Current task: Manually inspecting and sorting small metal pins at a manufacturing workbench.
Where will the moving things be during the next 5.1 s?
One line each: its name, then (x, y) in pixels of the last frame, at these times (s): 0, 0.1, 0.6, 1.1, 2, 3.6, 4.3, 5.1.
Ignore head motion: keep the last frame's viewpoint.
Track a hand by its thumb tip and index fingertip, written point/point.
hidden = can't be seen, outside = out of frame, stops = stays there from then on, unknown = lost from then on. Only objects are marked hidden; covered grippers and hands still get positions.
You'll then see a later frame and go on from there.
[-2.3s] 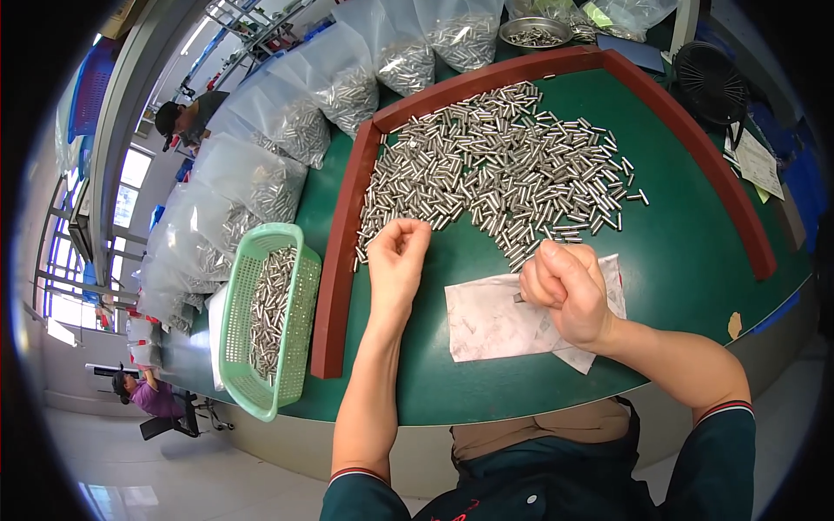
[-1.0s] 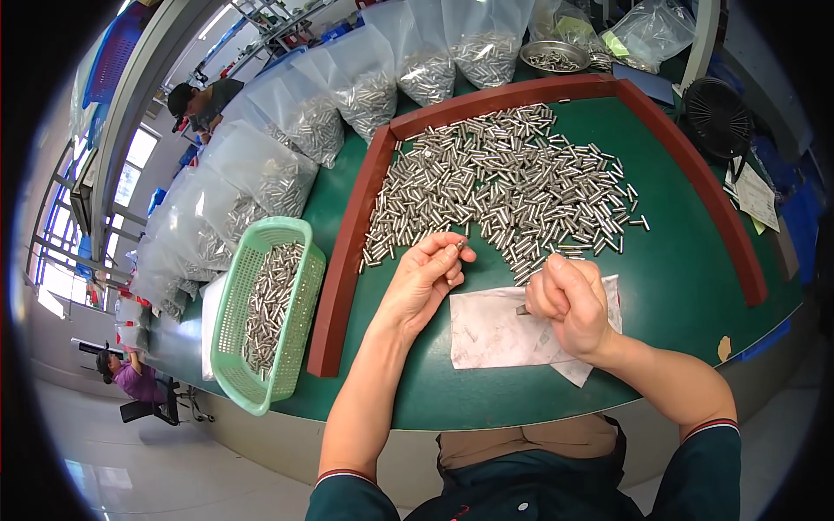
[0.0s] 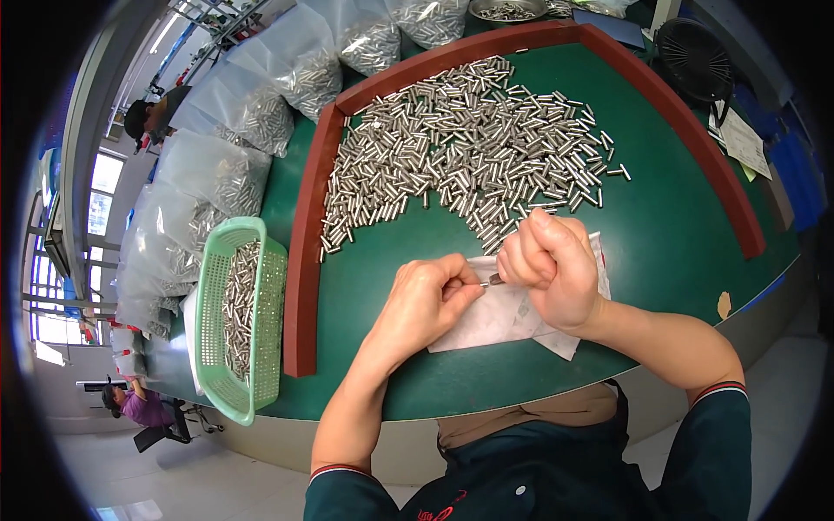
small metal pin: (483, 284) (484, 286) (481, 283) (389, 242) hidden hidden hidden hidden
small metal pin: hidden hidden hidden hidden hidden (427, 220) (421, 221) (493, 287)
left hand: (473, 291)/(463, 288) (472, 292)/(462, 291) (472, 287)/(461, 289) (374, 212)/(393, 219) (413, 217)/(420, 213) (414, 221)/(413, 218) (410, 223)/(426, 219) (485, 294)/(470, 294)

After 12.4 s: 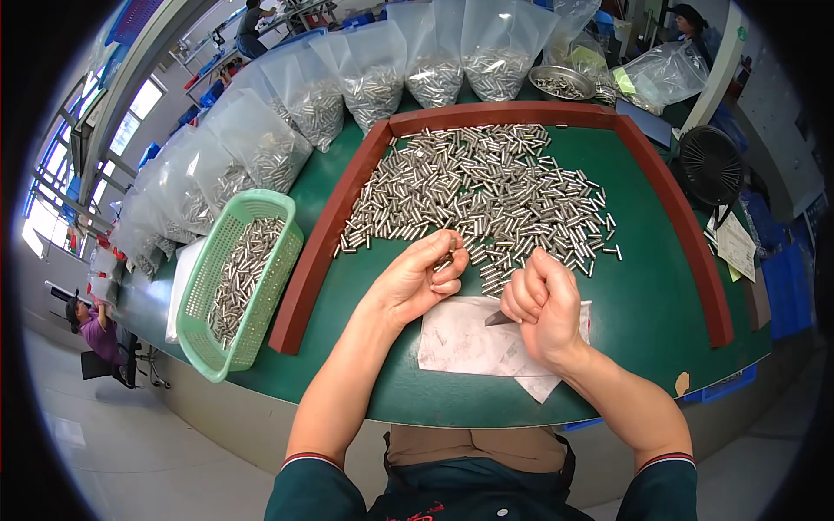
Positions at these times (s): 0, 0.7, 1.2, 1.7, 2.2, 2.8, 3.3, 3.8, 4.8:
small metal pin: hidden hidden (461, 240) (438, 252) hidden hidden hidden hidden hidden
left hand: (440, 231)/(450, 244) (488, 251)/(483, 244) (450, 240)/(457, 236) (435, 220)/(451, 242) (485, 253)/(480, 249) (429, 223)/(442, 239) (421, 216)/(430, 245) (316, 192)/(325, 204) (468, 252)/(473, 245)

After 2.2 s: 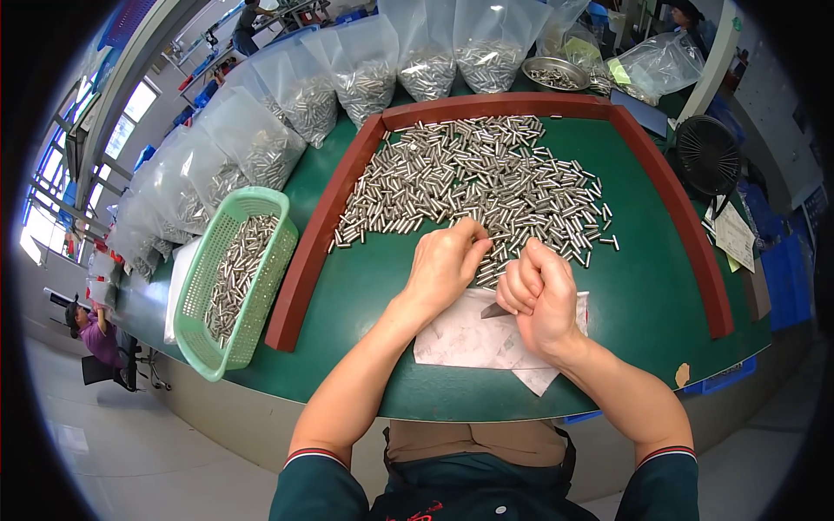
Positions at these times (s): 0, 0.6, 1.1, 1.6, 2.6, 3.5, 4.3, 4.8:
small metal pin: hidden hidden hidden hidden hidden (460, 226) (441, 227) hidden
left hand: (481, 245)/(475, 241) (423, 216)/(436, 231) (415, 209)/(424, 238) (309, 187)/(318, 199) (464, 244)/(468, 237) (452, 232)/(458, 228) (435, 220)/(448, 225) (436, 228)/(445, 241)

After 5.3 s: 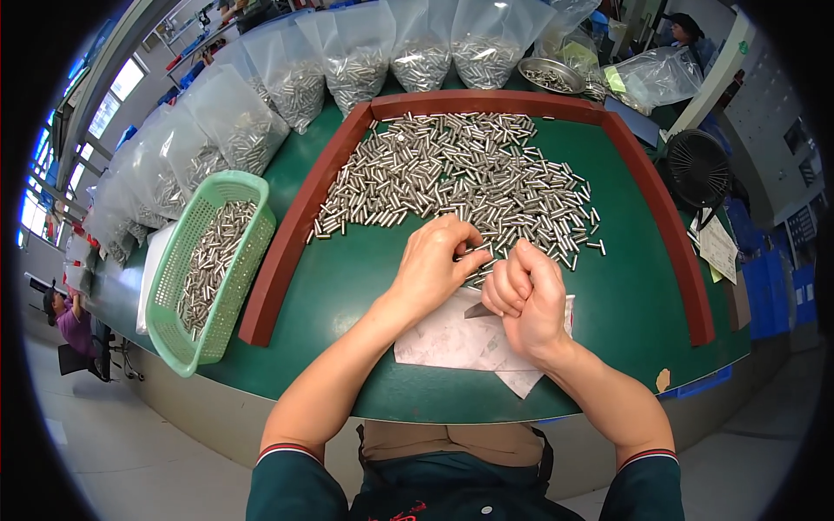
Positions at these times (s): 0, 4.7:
left hand: (476, 254)/(469, 247) (439, 237)/(447, 235)

